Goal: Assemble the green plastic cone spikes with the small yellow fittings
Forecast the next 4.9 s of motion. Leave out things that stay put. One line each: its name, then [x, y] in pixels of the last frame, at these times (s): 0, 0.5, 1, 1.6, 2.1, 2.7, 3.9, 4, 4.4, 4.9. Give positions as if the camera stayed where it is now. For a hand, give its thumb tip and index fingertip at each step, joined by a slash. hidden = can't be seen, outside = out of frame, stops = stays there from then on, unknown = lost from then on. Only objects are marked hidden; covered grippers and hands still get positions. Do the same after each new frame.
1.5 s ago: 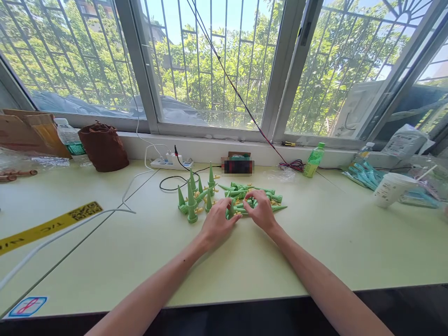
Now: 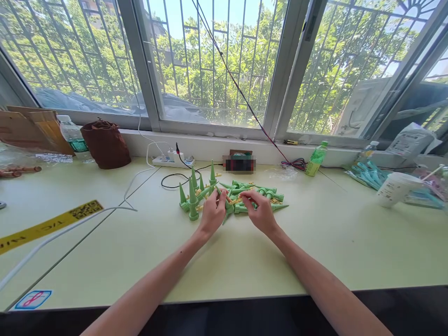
small yellow fitting: [239, 196] [238, 199] [236, 202] stops
left hand: [226, 191]/[229, 195] [230, 192]/[231, 197] [231, 193]/[229, 200] [228, 192]/[228, 200] [229, 192]/[230, 200] [231, 193]/[227, 204] stops
right hand: [244, 198]/[238, 196] [241, 201]/[236, 200] [239, 204]/[233, 204] [238, 205]/[234, 204] [237, 204]/[236, 208] [236, 206]/[235, 211] [236, 205]/[236, 213] [236, 205]/[236, 212] [235, 207]/[235, 207] [236, 206]/[236, 209]

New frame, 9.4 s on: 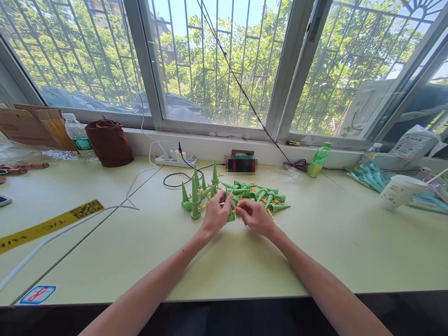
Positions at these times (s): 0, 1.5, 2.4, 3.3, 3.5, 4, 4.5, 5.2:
green plastic cone spike: [228, 199] [229, 205] [232, 193] [233, 194] [234, 197] [235, 204] [235, 205] [235, 201]
left hand: [234, 194]/[231, 203] [235, 194]/[233, 203] [238, 198]/[240, 198] [240, 199]/[242, 196] [238, 195]/[242, 197] [238, 196]/[241, 202] [238, 196]/[239, 205] [241, 201]/[241, 205]
right hand: [236, 208]/[238, 215] [236, 208]/[239, 216] [240, 202]/[242, 210] [236, 209]/[240, 214] [235, 211]/[245, 218] [236, 217]/[245, 221] stops

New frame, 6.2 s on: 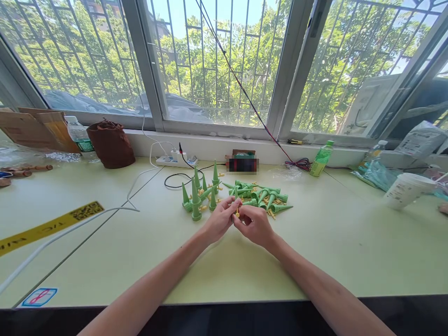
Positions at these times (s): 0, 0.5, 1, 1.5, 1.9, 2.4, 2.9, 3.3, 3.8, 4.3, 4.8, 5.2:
green plastic cone spike: [237, 201] [237, 203] [236, 201] [233, 197] [233, 197] [233, 197] [234, 197] [235, 199] [245, 205] [248, 203] [253, 203] [253, 203]
small yellow fitting: [237, 215] [237, 214] [238, 213] [238, 211] [237, 209] [236, 211] [237, 211] [238, 208] [246, 222] [244, 214] [247, 210] [247, 211]
left hand: [241, 201]/[242, 205] [239, 196]/[243, 204] [244, 201]/[241, 204] [242, 200]/[238, 203] [241, 200]/[237, 203] [239, 197]/[236, 204] [240, 198]/[236, 206] [238, 197]/[239, 205] [249, 209]/[249, 214] [243, 203]/[245, 207] [246, 206]/[241, 219] [245, 205]/[240, 218]
right hand: [236, 216]/[245, 224] [236, 216]/[246, 223] [237, 215]/[246, 222] [237, 212]/[247, 221] [236, 212]/[247, 222] [234, 214]/[245, 222] [233, 214]/[246, 224] [234, 212]/[247, 223] [247, 199]/[248, 203] [253, 194]/[254, 202] [258, 190]/[262, 201] [259, 189]/[262, 202]

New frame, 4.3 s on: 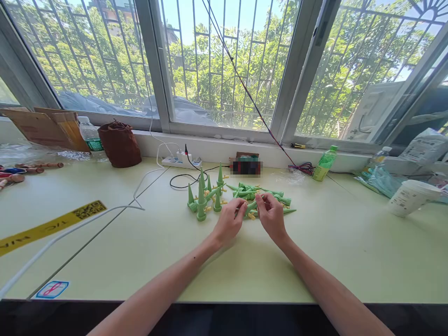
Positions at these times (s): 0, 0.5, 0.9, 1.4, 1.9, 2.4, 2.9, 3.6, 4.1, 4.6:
green plastic cone spike: [252, 205] [257, 205] [257, 205] [256, 206] [254, 207] [254, 209] [255, 209] [241, 199] [218, 183] [215, 192]
left hand: [247, 205]/[249, 208] [251, 208]/[245, 220] [250, 207]/[244, 219] [256, 216]/[245, 224] [251, 220]/[244, 226] [253, 221]/[245, 227] [255, 222]/[247, 229] [260, 238]/[250, 243] [257, 229]/[250, 238] [254, 228]/[252, 237]
right hand: [257, 196]/[258, 204] [263, 192]/[266, 204] [264, 191]/[267, 204] [261, 193]/[266, 205] [259, 195]/[264, 208] [259, 196]/[264, 208] [259, 195]/[264, 208] [249, 184]/[252, 195] [218, 164]/[226, 176] [213, 176]/[220, 186]

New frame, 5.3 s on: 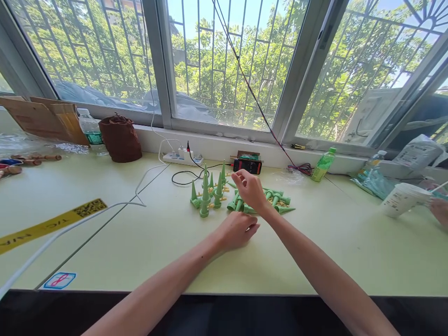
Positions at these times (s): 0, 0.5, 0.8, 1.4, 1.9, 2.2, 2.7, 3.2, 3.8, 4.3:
green plastic cone spike: hidden [249, 204] [247, 208] [245, 200] [245, 204] [249, 203] [254, 198] [250, 198] [249, 195] [248, 194]
small yellow fitting: hidden hidden hidden [265, 224] [265, 224] [265, 224] [265, 224] [264, 221] [255, 221] [254, 221]
left hand: [257, 225]/[249, 234] [244, 205]/[245, 205] [242, 205]/[243, 205] [244, 195]/[243, 206] [249, 196]/[244, 203] [250, 197]/[243, 202] [256, 208]/[251, 210] [255, 207]/[248, 207] stops
right hand: [233, 175]/[233, 181] [247, 207]/[247, 203] [245, 214]/[243, 206] [250, 195]/[249, 207] [247, 207]/[243, 204] [257, 199]/[254, 194] [262, 190]/[257, 189] [263, 224]/[263, 221] [254, 222]/[253, 221] [252, 217]/[251, 222]

